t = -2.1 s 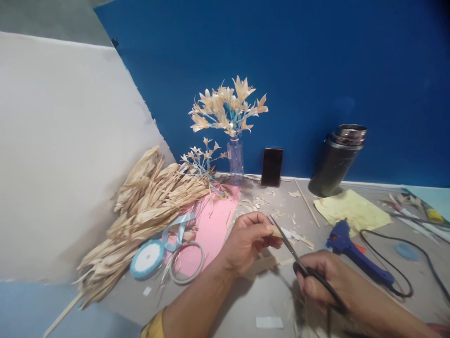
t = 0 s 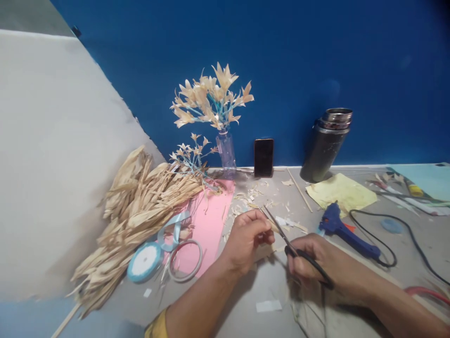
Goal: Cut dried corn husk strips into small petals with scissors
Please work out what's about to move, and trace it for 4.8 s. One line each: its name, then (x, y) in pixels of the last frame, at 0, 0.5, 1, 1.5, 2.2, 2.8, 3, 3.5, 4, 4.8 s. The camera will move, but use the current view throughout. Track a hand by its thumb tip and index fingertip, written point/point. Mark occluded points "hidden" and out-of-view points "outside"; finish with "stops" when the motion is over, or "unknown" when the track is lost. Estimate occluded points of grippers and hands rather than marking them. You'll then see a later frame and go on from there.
black-handled scissors: (291, 250) (296, 234) (318, 218) (313, 220) (283, 243) (282, 242) (282, 241) (282, 243) stops
small corn husk petal piece: (271, 224) (276, 222) (290, 234) (293, 243) (269, 216) (271, 216) (271, 215) (270, 217) stops
left hand: (273, 226)/(267, 228) (276, 224)/(268, 223) (292, 239)/(285, 239) (296, 243)/(288, 246) (272, 216)/(268, 221) (274, 219)/(269, 225) (274, 219)/(269, 225) (272, 220)/(268, 225) stops
right hand: (285, 267)/(305, 281) (282, 252)/(295, 255) (293, 232)/(294, 228) (292, 236)/(296, 235) (276, 252)/(282, 271) (267, 255)/(285, 265) (267, 254)/(285, 267) (268, 257)/(287, 269) (276, 252)/(287, 273) (273, 253)/(287, 275)

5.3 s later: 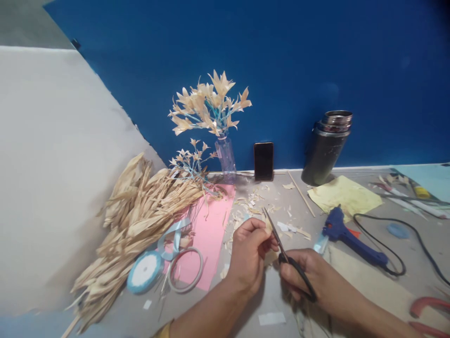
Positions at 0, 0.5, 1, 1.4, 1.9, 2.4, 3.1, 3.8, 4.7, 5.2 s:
black-handled scissors: (285, 255) (285, 253) (323, 228) (302, 238) (303, 238) (324, 225) (363, 201) (351, 208) (306, 225) (347, 207)
small corn husk petal piece: (269, 226) (271, 226) (286, 238) (282, 237) (278, 230) (297, 244) (311, 190) (321, 217) (295, 195) (312, 212)
left hand: (272, 231)/(268, 236) (274, 229)/(269, 234) (287, 241)/(283, 246) (285, 240)/(281, 244) (280, 237)/(276, 241) (292, 238)/(295, 251) (322, 195)/(305, 196) (322, 217)/(316, 224) (295, 191)/(290, 199) (314, 210)/(302, 214)
right hand: (275, 269)/(291, 286) (273, 270)/(292, 284) (293, 233)/(298, 233) (290, 249)/(304, 267) (286, 255)/(295, 259) (301, 237)/(302, 234) (333, 203)/(333, 206) (323, 214)/(324, 215) (295, 233)/(312, 253) (312, 216)/(316, 213)

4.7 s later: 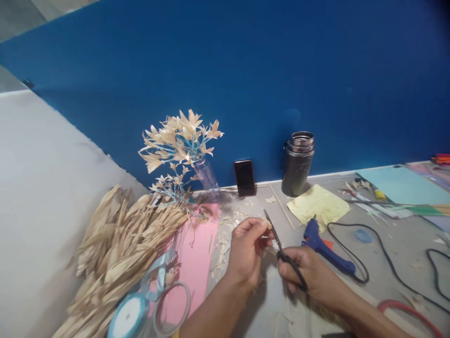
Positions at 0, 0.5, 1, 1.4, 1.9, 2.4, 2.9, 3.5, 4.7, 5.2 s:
black-handled scissors: (282, 253) (314, 234) (283, 251) (280, 254) (288, 246) (310, 227) (317, 220) (305, 233) (297, 243) (279, 265)
small corn husk petal piece: (269, 225) (286, 240) (264, 226) (267, 228) (269, 227) (272, 198) hidden hidden hidden hidden
dried corn husk strip: hidden hidden hidden hidden hidden (260, 285) (260, 285) (256, 290) (274, 279) (249, 248)
left hand: (268, 222)/(266, 230) (286, 240)/(278, 242) (268, 226)/(261, 230) (268, 228)/(261, 231) (268, 227)/(263, 230) (275, 201)/(274, 202) (265, 192)/(270, 198) (240, 291)/(243, 292) (270, 282)/(263, 284) (246, 255)/(242, 263)
right hand: (271, 266)/(289, 280) (285, 246)/(290, 238) (273, 262)/(282, 275) (269, 266)/(287, 279) (276, 253)/(290, 274) (297, 225)/(306, 253) (302, 223)/(306, 242) (288, 237)/(300, 255) (281, 260)/(283, 252) (273, 284)/(279, 277)

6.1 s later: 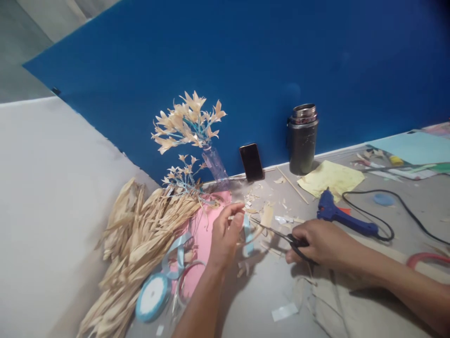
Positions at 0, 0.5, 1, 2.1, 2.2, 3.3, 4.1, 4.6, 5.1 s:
black-handled scissors: (288, 238) (289, 245) (289, 234) (294, 223) (296, 223) (299, 224) (301, 227) (301, 231) (302, 218)
dried corn husk strip: (267, 218) (266, 228) (253, 225) (279, 238) (280, 239) (280, 236) (277, 241) (283, 250) (280, 242)
left hand: (247, 215)/(251, 210) (247, 217)/(251, 219) (257, 225)/(263, 223) (279, 235)/(272, 241) (282, 237)/(275, 241) (280, 238)/(279, 243) (288, 248)/(280, 249) (283, 247)/(280, 255) (281, 243)/(278, 249)
right hand: (288, 256)/(309, 256) (291, 255)/(306, 259) (293, 244)/(304, 250) (282, 247)/(284, 234) (279, 246)/(285, 235) (281, 242)/(288, 233) (279, 248)/(289, 242) (279, 257)/(291, 246) (284, 236)/(288, 234)

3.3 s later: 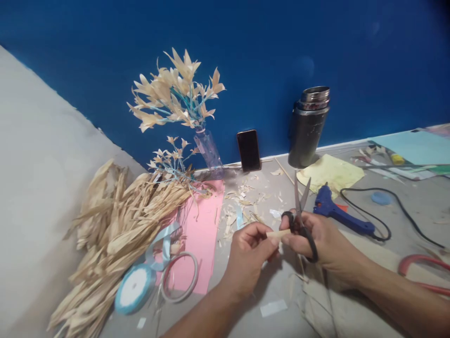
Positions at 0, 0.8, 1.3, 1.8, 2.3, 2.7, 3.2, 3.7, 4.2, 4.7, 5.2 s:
black-handled scissors: (299, 223) (302, 226) (302, 232) (305, 217) (302, 221) (299, 218) (300, 215) (304, 217) (304, 229) (304, 218) (312, 210)
dried corn husk strip: (278, 236) (276, 243) (283, 254) (280, 244) (287, 250) (280, 245) (282, 246) (279, 238) (282, 249) (278, 242) (280, 243)
left hand: (277, 236)/(274, 241) (286, 250)/(276, 248) (282, 249)/(276, 254) (280, 244)/(274, 248) (284, 251)/(275, 255) (282, 246)/(274, 250) (281, 247)/(274, 250) (276, 238)/(270, 244) (276, 247)/(273, 253) (281, 250)/(275, 251) (282, 252)/(275, 252)
right hand: (278, 241)/(285, 230) (276, 249)/(287, 242) (276, 259)/(289, 246) (284, 237)/(286, 232) (286, 249)/(287, 242) (285, 241)/(284, 235) (287, 239)/(285, 235) (283, 244)/(285, 232) (277, 254)/(287, 243) (281, 247)/(286, 235) (297, 229)/(292, 229)

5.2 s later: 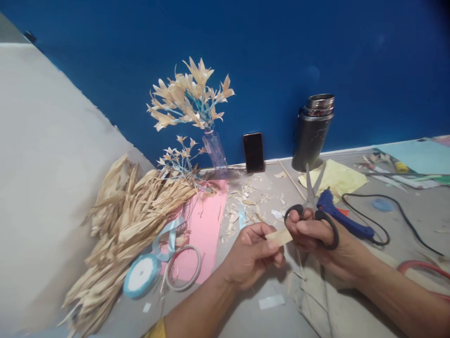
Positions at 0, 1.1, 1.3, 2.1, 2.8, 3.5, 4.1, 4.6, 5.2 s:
black-handled scissors: (311, 208) (298, 221) (301, 208) (280, 231) (273, 236) (297, 220) (309, 219) (305, 221) (305, 215)
dried corn husk strip: (280, 238) (285, 244) (281, 237) (254, 219) (262, 223) (273, 232) (280, 241) (279, 239) (274, 238)
left hand: (281, 245)/(275, 246) (281, 243)/(276, 246) (281, 240)/(273, 241) (260, 225)/(254, 228) (263, 231)/(272, 228) (277, 237)/(275, 239) (275, 236)/(268, 241) (274, 234)/(267, 240) (273, 231)/(268, 237)
right hand: (297, 225)/(292, 226) (283, 245)/(289, 238) (284, 222)/(286, 224) (271, 254)/(274, 252) (286, 251)/(270, 267) (277, 240)/(281, 230) (293, 238)/(293, 234) (287, 240)/(287, 234) (283, 237)/(284, 230)

